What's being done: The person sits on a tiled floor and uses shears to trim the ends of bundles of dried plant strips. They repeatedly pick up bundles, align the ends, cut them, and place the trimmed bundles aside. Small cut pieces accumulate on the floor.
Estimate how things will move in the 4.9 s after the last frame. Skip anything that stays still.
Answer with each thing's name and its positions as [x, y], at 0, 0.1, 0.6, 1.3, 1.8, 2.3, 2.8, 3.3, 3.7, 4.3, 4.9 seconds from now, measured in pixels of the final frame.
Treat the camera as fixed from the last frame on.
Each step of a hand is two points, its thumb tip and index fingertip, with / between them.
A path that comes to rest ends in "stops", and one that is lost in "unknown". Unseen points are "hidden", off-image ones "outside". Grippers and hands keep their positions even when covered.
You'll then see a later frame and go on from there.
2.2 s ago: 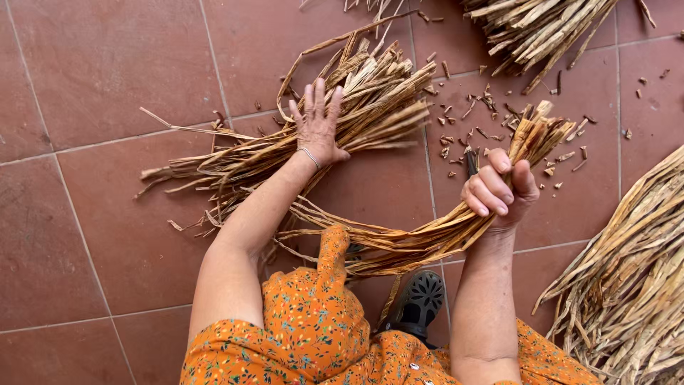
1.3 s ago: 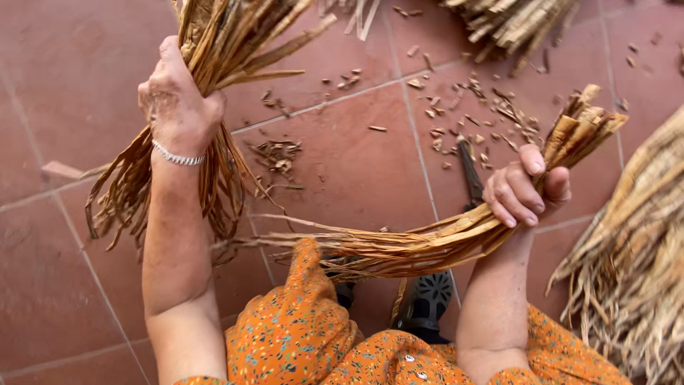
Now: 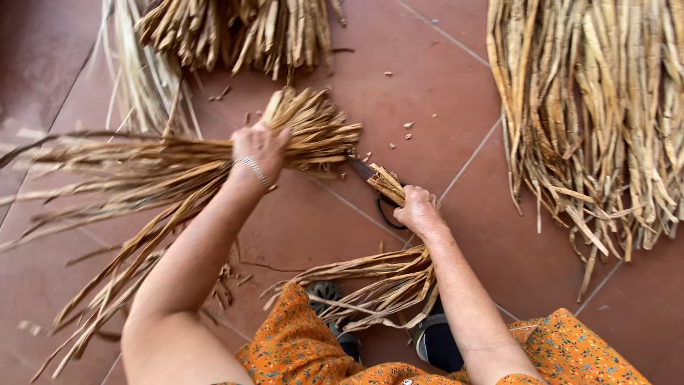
thick bundle of dried plant strips: [230, 155] [197, 184] [213, 170] [208, 206] [228, 175] [197, 160] [113, 310] [175, 298] [108, 368] [60, 377] [116, 316]
thin bundle of dried plant strips: [417, 262] [417, 258] [442, 253] [438, 241] [417, 235] [421, 229] [397, 221] [388, 224] [385, 219] [397, 208] [390, 221]
black-handled shears: [376, 184] [372, 184] [443, 190] [468, 170] [391, 165] [378, 153] [326, 167] [294, 175] [245, 192] [242, 184] [219, 210]
left hand: [275, 149]/[275, 140] [245, 174]/[245, 160] [256, 145]/[289, 116] [256, 196]/[262, 189] [285, 146]/[291, 132] [240, 134]/[234, 131] [151, 270]/[164, 244] [210, 268]/[218, 252] [160, 330]/[172, 300] [101, 323]/[110, 313] [157, 267]/[163, 260]
right hand: [400, 210]/[404, 193] [396, 208]/[403, 192] [443, 204]/[442, 193] [456, 184]/[452, 175] [423, 183]/[420, 171] [425, 179]/[421, 167] [390, 170]/[385, 161] [377, 170]/[373, 159] [377, 167]/[369, 162] [395, 158]/[384, 151] [379, 177]/[371, 162]

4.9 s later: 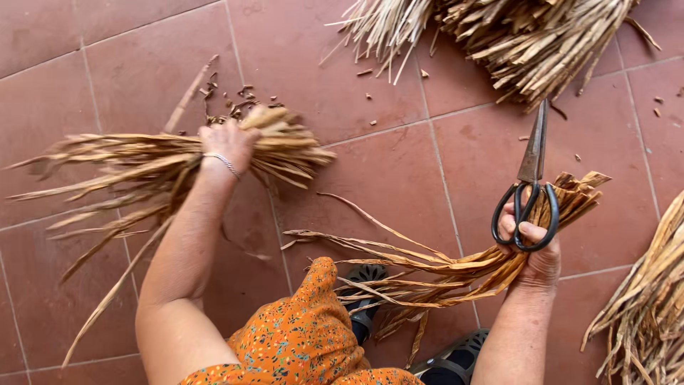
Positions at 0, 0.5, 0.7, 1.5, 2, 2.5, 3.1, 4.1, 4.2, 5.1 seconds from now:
thick bundle of dried plant strips: [198, 155] [341, 98] [304, 114] [242, 135] [279, 146] stops
thin bundle of dried plant strips: [492, 267] [489, 271] [483, 266] [434, 250] [420, 254] [391, 247] [382, 226] [185, 222] [155, 239] [335, 218]
black-handled shears: [529, 182] [520, 182] [508, 184] [451, 170] [397, 171] [394, 169] [394, 154] [443, 165] [448, 168] [442, 201]
left hand: [250, 141]/[257, 139] [386, 82]/[403, 69] [347, 101]/[353, 98] [259, 129]/[252, 85] [387, 168]/[399, 178] [393, 200]/[380, 192] [382, 195]/[360, 169] [205, 155]/[186, 142] [165, 156]/[130, 137] [362, 176]/[351, 158]
right hand: [520, 226]/[515, 207] [512, 223]/[503, 205] [502, 220]/[492, 205] [440, 202]/[441, 191] [389, 205]/[395, 189] [367, 213]/[372, 198] [397, 176]/[381, 172] [434, 170]/[443, 170] [442, 169]/[447, 177] [435, 202]/[432, 195]

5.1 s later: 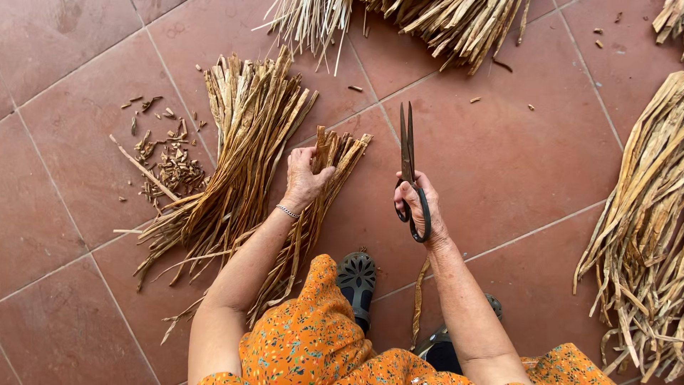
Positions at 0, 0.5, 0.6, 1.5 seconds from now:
black-handled shears: [409, 180] [397, 187] [394, 188] [369, 198]
single dried plant strip: [320, 150] [328, 153] [324, 152] [346, 163]
left hand: [332, 171]/[317, 156] [331, 161]/[334, 158] [327, 157]/[331, 151] [344, 172]/[349, 172]
right hand: [402, 183]/[400, 175] [392, 193]/[386, 184] [388, 196]/[383, 185] [367, 205]/[363, 189]

